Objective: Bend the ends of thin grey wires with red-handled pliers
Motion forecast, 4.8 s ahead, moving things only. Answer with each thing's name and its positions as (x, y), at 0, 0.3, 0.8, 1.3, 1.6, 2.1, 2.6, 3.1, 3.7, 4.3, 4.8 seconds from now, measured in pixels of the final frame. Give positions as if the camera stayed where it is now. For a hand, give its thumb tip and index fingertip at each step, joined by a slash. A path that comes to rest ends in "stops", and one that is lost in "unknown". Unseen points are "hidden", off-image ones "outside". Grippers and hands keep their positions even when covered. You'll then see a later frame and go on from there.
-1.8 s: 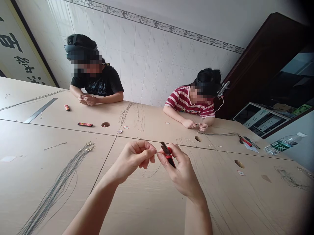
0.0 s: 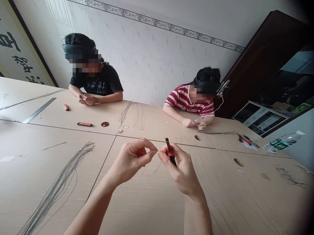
left hand: (155, 151)/(154, 156) (155, 151)/(154, 156) (155, 152)/(153, 157) (153, 151)/(152, 156) (154, 151)/(153, 156) (154, 153)/(153, 156) (156, 154)/(154, 155) (154, 152)/(152, 157) (155, 151)/(154, 157) (156, 152)/(162, 154) (155, 153)/(164, 155)

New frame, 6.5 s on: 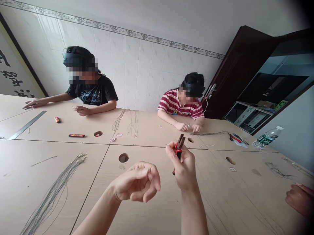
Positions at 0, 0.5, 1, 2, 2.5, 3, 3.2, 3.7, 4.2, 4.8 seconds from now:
red-handled pliers: (178, 151) (173, 150) (171, 159) (171, 157) (172, 155) (161, 155) (152, 159) (142, 169) (146, 166) (151, 164)
thin grey wire: (163, 150) (136, 151) (145, 149) (155, 150) (157, 148) (133, 161) (125, 155) (121, 161) (133, 160) (137, 158)
right hand: (168, 146)/(170, 154) (164, 143)/(164, 152) (162, 152)/(162, 162) (162, 152)/(162, 160) (163, 149)/(162, 157) (152, 150)/(154, 159) (143, 156)/(143, 162) (133, 165)/(135, 173) (136, 161)/(139, 169) (141, 159)/(142, 164)

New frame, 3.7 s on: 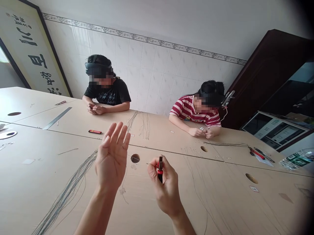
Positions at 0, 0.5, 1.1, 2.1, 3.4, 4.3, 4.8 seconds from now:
red-handled pliers: (160, 171) (164, 169) (169, 168) (169, 167) (174, 167) (172, 164) (168, 172)
thin grey wire: (140, 161) (152, 161) (155, 160) (157, 159) (161, 162) (143, 161) (146, 162)
left hand: (110, 136)/(116, 125) (147, 149)/(159, 147) (154, 155)/(166, 151) (154, 161)/(160, 174) (171, 189)/(168, 218) unknown
right hand: (151, 166)/(153, 174) (155, 163)/(157, 171) (159, 161)/(159, 166) (160, 162)/(160, 167) (165, 160)/(165, 165) (164, 161)/(164, 165) (160, 165)/(161, 170)

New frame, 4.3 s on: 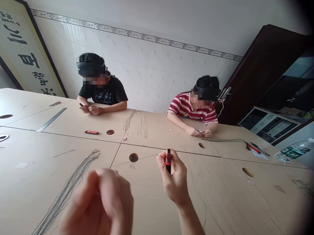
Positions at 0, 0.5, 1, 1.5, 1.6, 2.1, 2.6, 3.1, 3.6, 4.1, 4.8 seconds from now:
red-handled pliers: (169, 163) (165, 171) (166, 168) (165, 168) (165, 168) (166, 168) (167, 166) (163, 157) (151, 168) (159, 165) (158, 164)
thin grey wire: (140, 160) (142, 161) (153, 160) (152, 162) (153, 161) (153, 161) (154, 160) (147, 153) (142, 148) (146, 149) (153, 152)
right hand: (161, 159)/(161, 164) (157, 164)/(158, 169) (158, 162)/(158, 168) (157, 162)/(158, 168) (157, 163)/(159, 168) (158, 163)/(159, 168) (158, 162)/(160, 167) (163, 154)/(159, 147) (153, 165)/(149, 159) (155, 178)/(153, 160) (155, 178)/(152, 164)

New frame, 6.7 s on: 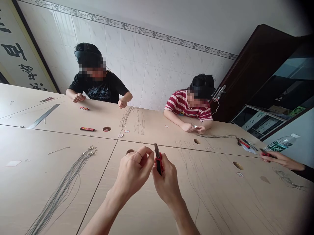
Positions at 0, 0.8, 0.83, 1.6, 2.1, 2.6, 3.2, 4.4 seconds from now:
thin grey wire: (154, 152) (158, 155) (159, 155) (155, 159) (159, 157) (159, 163) (162, 164) (151, 146)
left hand: (151, 155)/(151, 162) (161, 156)/(145, 170) (160, 156)/(144, 170) (153, 160)/(139, 176) (159, 157)/(146, 171) (160, 167)/(153, 188) (165, 171)/(176, 228) (131, 142)/(125, 145)
right hand: (155, 168)/(155, 167) (159, 166)/(160, 168) (159, 166)/(160, 168) (159, 168)/(162, 169) (161, 165)/(162, 166) (164, 164)/(163, 165) (161, 168)/(162, 169) (162, 169)/(163, 171)

